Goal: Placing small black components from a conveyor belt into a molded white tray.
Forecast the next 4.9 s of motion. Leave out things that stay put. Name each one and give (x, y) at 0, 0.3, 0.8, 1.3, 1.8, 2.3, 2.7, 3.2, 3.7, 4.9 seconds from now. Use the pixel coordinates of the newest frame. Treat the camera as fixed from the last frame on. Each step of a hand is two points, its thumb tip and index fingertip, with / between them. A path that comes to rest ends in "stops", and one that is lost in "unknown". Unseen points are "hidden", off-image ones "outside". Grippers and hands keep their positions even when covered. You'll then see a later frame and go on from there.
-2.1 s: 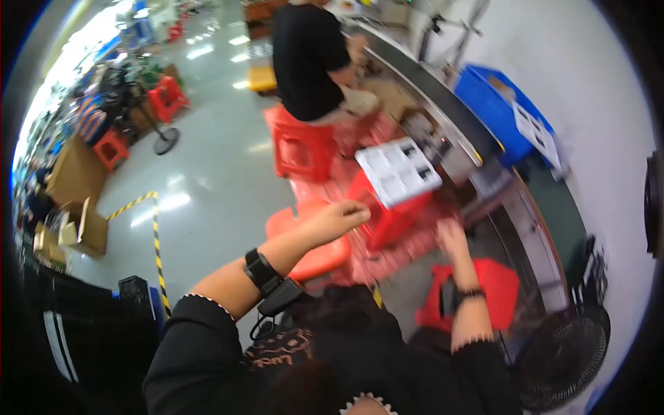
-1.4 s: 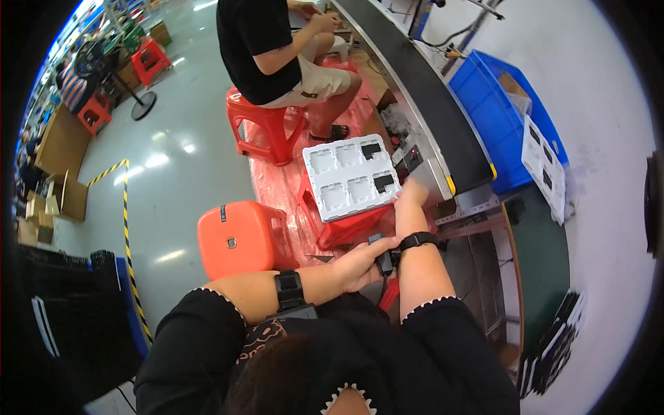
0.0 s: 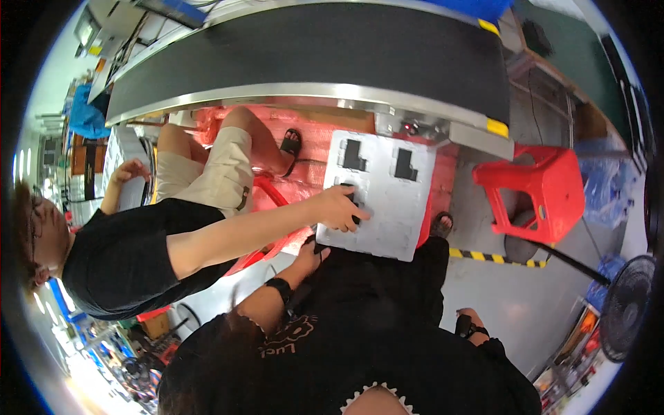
black L-shaped component: hidden hidden hidden hidden (352, 206) (366, 204) (359, 225) (341, 224) (345, 222) (348, 238)
black L-shaped component: hidden hidden hidden hidden (374, 209) (384, 204) (395, 222) (388, 228) (395, 227) (401, 226)
left hand: (327, 247)/(318, 242) (324, 240)/(307, 233) (341, 217)/(344, 199) (349, 209)/(352, 215) (331, 218)/(329, 201) (365, 225)/(369, 201) (353, 237)/(368, 217) (331, 233)/(343, 216) (336, 231)/(329, 209) (353, 211)/(355, 199)
right hand: (462, 308)/(461, 315) (433, 333)/(432, 333) (378, 355)/(379, 352) (392, 300)/(392, 298) (461, 263)/(466, 259) (390, 219)/(393, 207) (399, 235)/(400, 224) (396, 244)/(393, 236) (408, 247)/(401, 232) (410, 248)/(405, 239)

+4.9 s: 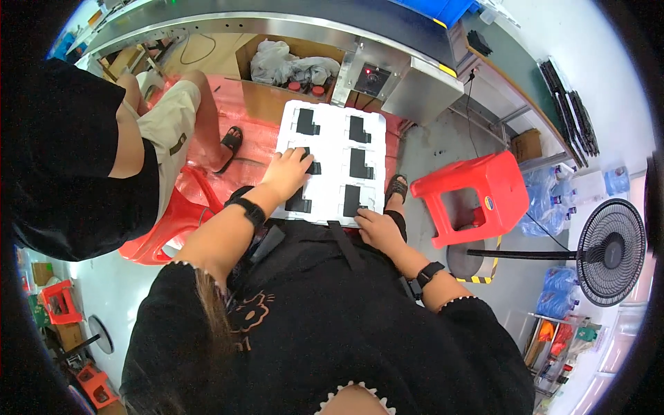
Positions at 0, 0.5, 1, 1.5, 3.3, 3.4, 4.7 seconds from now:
white molded tray: hidden (108, 40) (108, 40) (108, 40) (336, 161) (335, 161) (333, 172)
left hand: (305, 177)/(309, 164) (298, 178)/(301, 158) (292, 211)/(298, 187) (281, 214)/(290, 198) (285, 194)/(276, 189) (283, 194)/(274, 189) (277, 216)/(269, 213)
right hand: (363, 230)/(357, 218) (366, 231)/(359, 217) (366, 189)/(365, 169) (368, 224)/(360, 208) (377, 192)/(384, 202) (376, 191)/(384, 200) (363, 224)/(370, 224)

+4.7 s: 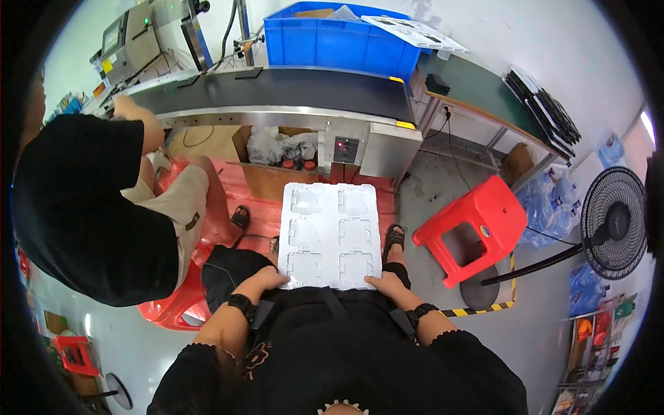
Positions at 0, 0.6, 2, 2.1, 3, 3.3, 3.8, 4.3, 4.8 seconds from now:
black L-shaped component: (248, 74) (248, 74) (248, 74) (248, 74) (357, 199) (344, 194) (346, 197) (352, 192) (352, 192)
black L-shaped component: (188, 81) (188, 81) (312, 65) (311, 66) (304, 185) (300, 197) (298, 186) stops
black L-shaped component: hidden hidden (242, 63) (242, 63) (242, 63) (242, 63) (242, 63) (242, 63) (420, 90)
left hand: (285, 281)/(278, 279) (288, 284)/(277, 279) (308, 77)/(289, 69) (308, 79)/(294, 72) (300, 200)/(299, 175) (299, 211)/(306, 191) (310, 216)/(316, 198) (347, 231)/(346, 211) (347, 215)/(351, 203)
right hand: (366, 278)/(373, 277) (373, 233)/(377, 230) (496, 166)/(483, 157) (464, 109)/(459, 118) (366, 195)/(366, 202) (355, 209)/(361, 207) (357, 212)/(363, 205) (394, 65)/(397, 64) (424, 78)/(428, 87)

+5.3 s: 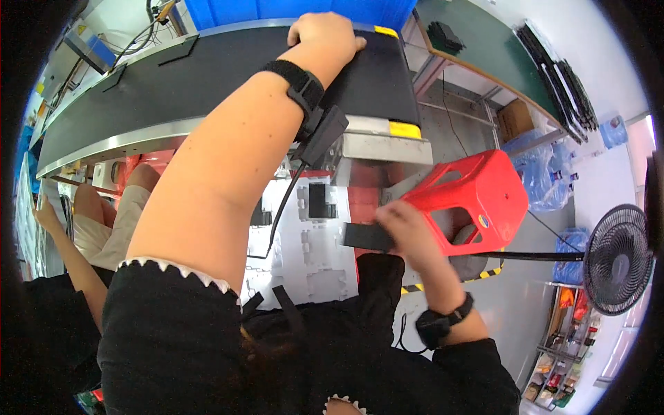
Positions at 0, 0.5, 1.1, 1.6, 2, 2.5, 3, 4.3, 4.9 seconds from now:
white molded tray: (28, 223) (28, 223) (28, 223) (28, 223) (28, 223) (28, 223) (28, 223) (292, 143) (202, 273)
black L-shaped component: (368, 237) (326, 244) (325, 246) (325, 246) (325, 246) (325, 246) (325, 246) (328, 251) (321, 245)
black L-shaped component: (163, 129) (303, 217) (269, 254) (260, 258) stops
black L-shaped component: (178, 50) (178, 50) (178, 50) (178, 50) (421, 52) (353, 288) (330, 282) (327, 288) (327, 288)
black L-shaped component: (114, 78) (114, 78) (114, 78) (114, 78) (296, 30) (292, 285) (266, 293) stops
left hand: (362, 42)/(329, 30) (289, 230)/(314, 200) (264, 271)/(276, 249) (265, 229)/(269, 210) (311, 33)/(275, 24) (283, 297)/(295, 249) (264, 308)/(272, 292) (152, 178)/(173, 151) (125, 306)/(139, 289)
right hand: (376, 214)/(375, 220) (332, 250)/(346, 247) (331, 213)/(341, 198) (377, 63)/(368, 42) (427, 64)/(431, 50) (362, 292)/(370, 289) (339, 291)/(351, 290) (339, 240)/(344, 245) (328, 207)/(336, 204)

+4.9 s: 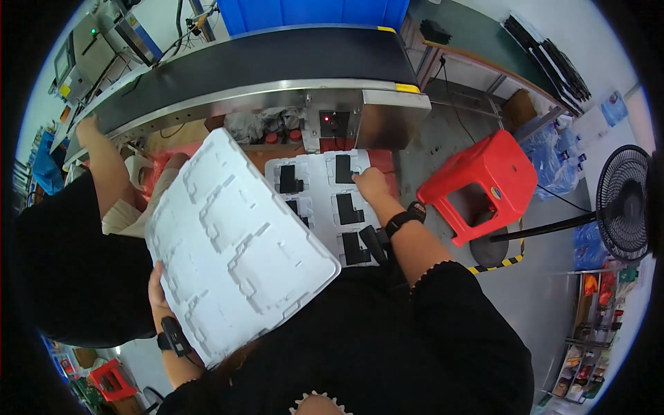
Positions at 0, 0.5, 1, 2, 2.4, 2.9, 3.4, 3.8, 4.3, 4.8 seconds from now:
white molded tray: (234, 247) (217, 263) (216, 261) (274, 248) (372, 226) (403, 239) (322, 216) (323, 212) stops
left hand: (156, 263)/(171, 253) (154, 280)/(166, 273) (155, 276)/(169, 269) (202, 234)/(215, 233) (272, 200)/(268, 178) (296, 212)/(297, 186) (282, 240)/(276, 226) (277, 225)/(276, 228) (280, 231)/(279, 237) (236, 348)/(239, 352)
right hand: (351, 179)/(358, 178) (355, 178)/(363, 179) (338, 180)/(345, 172) (327, 223)/(318, 220) (442, 228)/(427, 226) (470, 254)/(458, 249) (380, 206)/(382, 200) (381, 217)/(388, 226) (380, 214)/(391, 222) (445, 329)/(441, 327)

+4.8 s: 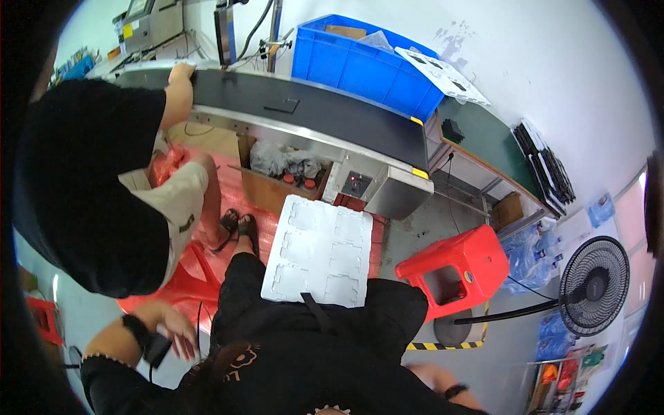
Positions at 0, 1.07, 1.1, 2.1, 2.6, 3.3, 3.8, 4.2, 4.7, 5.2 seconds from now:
black L-shaped component: (281, 105) (281, 105) (281, 105) (428, 158) (375, 264) (351, 229) (352, 229) (345, 218) stops
black L-shaped component: hidden (231, 71) (231, 71) (287, 89) (305, 223) (308, 218) (306, 219) (303, 215) stops
black L-shaped component: hidden hidden hidden (239, 63) (239, 63) (239, 63) (239, 63) (239, 63) (346, 101) (338, 216)
black L-shaped component: hidden hidden hidden hidden hidden hidden (221, 76) (221, 76) (221, 76) (281, 93)
left hand: (197, 348)/(197, 354) (211, 301)/(198, 303) (215, 298)/(201, 299) (287, 91)/(272, 82) (293, 242)/(304, 214) (308, 236)/(306, 220) (304, 235)/(308, 223) (304, 256)/(303, 232) (274, 77)/(272, 75) (285, 86)/(272, 78)
right hand: (402, 383)/(397, 382) (472, 244)/(473, 235) (463, 193)/(463, 181) (428, 165)/(432, 166) (375, 254)/(383, 252) (343, 250)/(352, 235) (347, 259)/(352, 241) (375, 116)/(368, 116) (356, 109)/(357, 98) (355, 236)/(372, 246)

